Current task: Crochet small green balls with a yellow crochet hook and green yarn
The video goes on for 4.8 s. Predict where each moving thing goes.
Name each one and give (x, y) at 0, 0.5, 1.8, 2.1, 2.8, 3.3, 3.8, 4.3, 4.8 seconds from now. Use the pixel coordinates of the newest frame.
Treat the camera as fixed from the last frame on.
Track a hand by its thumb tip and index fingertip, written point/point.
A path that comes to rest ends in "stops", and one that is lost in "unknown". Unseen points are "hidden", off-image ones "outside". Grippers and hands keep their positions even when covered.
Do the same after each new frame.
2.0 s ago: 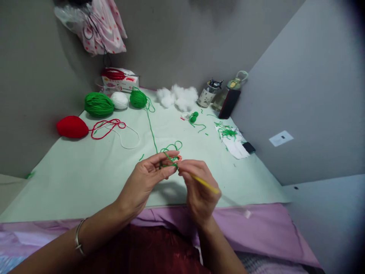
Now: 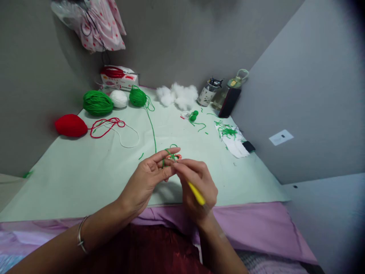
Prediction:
yellow crochet hook: (197, 194) (213, 170) (210, 177) (220, 176) (213, 164) (218, 166) (222, 173) (222, 176) (214, 194)
small green crochet piece with yarn: (174, 161) (179, 166) (177, 166) (172, 163) (176, 170) (176, 170) (174, 168) (174, 169) (177, 170)
left hand: (180, 165)/(180, 153) (181, 168)/(181, 152) (181, 168)/(181, 153) (175, 163)/(178, 156) (177, 166)/(179, 152) (177, 169)/(178, 154) (178, 166)/(179, 159) (178, 167)/(175, 165) (179, 168)/(177, 162)
right hand: (180, 173)/(174, 166) (190, 165)/(184, 163) (186, 169)/(178, 165) (194, 168)/(188, 164) (200, 164)/(191, 165) (200, 166)/(191, 166) (201, 166)/(192, 163) (198, 169)/(190, 167) (189, 177)/(181, 174)

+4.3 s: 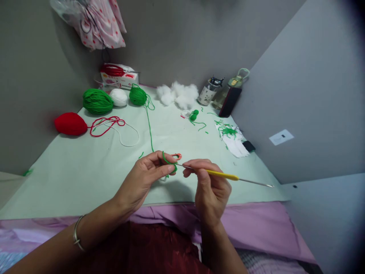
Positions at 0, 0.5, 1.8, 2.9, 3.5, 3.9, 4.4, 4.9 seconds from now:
yellow crochet hook: (222, 175) (214, 193) (221, 166) (222, 185) (212, 175) (220, 172) (215, 164) (214, 191)
left hand: (179, 166)/(176, 164) (180, 167)/(177, 161) (179, 168)/(179, 148) (176, 168)/(177, 150) (182, 170)/(183, 153) (177, 162)/(179, 154) stops
right hand: (198, 168)/(190, 166) (190, 176)/(182, 173) (203, 165)/(194, 167) (191, 176)/(182, 175) (189, 168)/(181, 165) (197, 165)/(189, 163) (200, 162)/(190, 164) (186, 177)/(176, 171)

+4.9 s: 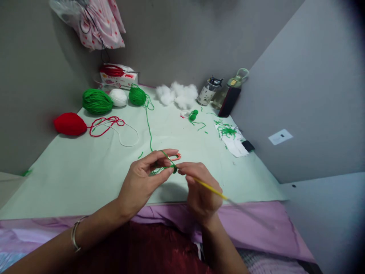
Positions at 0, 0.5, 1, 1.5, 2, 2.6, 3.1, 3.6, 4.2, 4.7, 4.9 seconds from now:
yellow crochet hook: (213, 190) (210, 171) (218, 169) (211, 164) (220, 181) (220, 174) (198, 202) (212, 172) (210, 171) (220, 175) (212, 194)
right hand: (185, 176)/(175, 171) (189, 164)/(181, 162) (198, 164)/(191, 163) (196, 162)/(187, 163) (193, 174)/(184, 170) (198, 170)/(187, 168) (180, 177)/(172, 172) (189, 166)/(181, 163) (189, 164)/(183, 163) (196, 170)/(188, 169) (188, 178)/(177, 174)

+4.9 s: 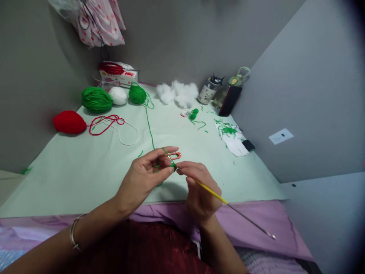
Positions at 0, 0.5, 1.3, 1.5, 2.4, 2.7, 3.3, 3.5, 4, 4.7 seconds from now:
yellow crochet hook: (213, 193) (210, 172) (204, 170) (202, 168) (197, 167) (197, 169) (199, 175) (196, 169) (211, 177) (207, 169)
small green crochet piece with yarn: (175, 167) (176, 166) (176, 165) (177, 165) (174, 163) (174, 163) (175, 167) (173, 162) (184, 163) (183, 160)
left hand: (177, 169)/(178, 152) (179, 168)/(180, 151) (180, 168)/(179, 149) (180, 169)/(180, 150) (171, 165)/(175, 146) (164, 161)/(172, 150) (163, 165)/(168, 147) (165, 166)/(170, 149) (166, 159)/(172, 144) (135, 127)/(138, 126)
right hand: (188, 176)/(177, 173) (190, 165)/(183, 163) (181, 164)/(178, 161) (179, 164)/(181, 163) (173, 166)/(179, 165) (173, 167)/(179, 166) (174, 169)/(179, 170) (171, 163)/(178, 164) (183, 165)/(194, 171) (184, 162)/(190, 161)

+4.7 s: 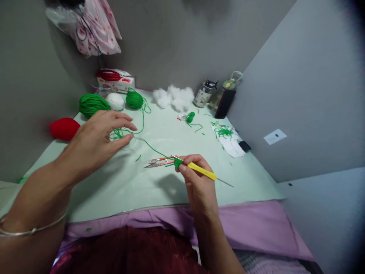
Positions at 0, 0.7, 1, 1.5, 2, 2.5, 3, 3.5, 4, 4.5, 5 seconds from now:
yellow crochet hook: (202, 170) (173, 151) (177, 151) (168, 156) (171, 153) (171, 155) (169, 161) (167, 167) (159, 168) (158, 175) (157, 165)
small green crochet piece with yarn: (178, 162) (171, 139) (170, 140) (165, 142) (163, 141) (162, 143) (165, 146) (163, 151) (166, 145) (164, 149) (163, 143)
left hand: (130, 132)/(134, 131) (173, 139)/(169, 138) (171, 141)/(167, 141) (164, 143)/(162, 142) (165, 141)/(162, 140) (165, 143)/(163, 141) (169, 143)/(162, 143) (168, 147)/(161, 147) (169, 146)/(163, 146) (167, 155)/(161, 150) (165, 145)/(159, 140)
right hand: (179, 164)/(185, 163) (176, 141)/(172, 130) (162, 145)/(162, 140) (168, 142)/(165, 136) (163, 144)/(164, 146) (164, 144)/(164, 144) (168, 143)/(165, 146) (167, 148)/(165, 148) (166, 138)/(166, 145) (162, 145)/(169, 149) (169, 138)/(171, 141)

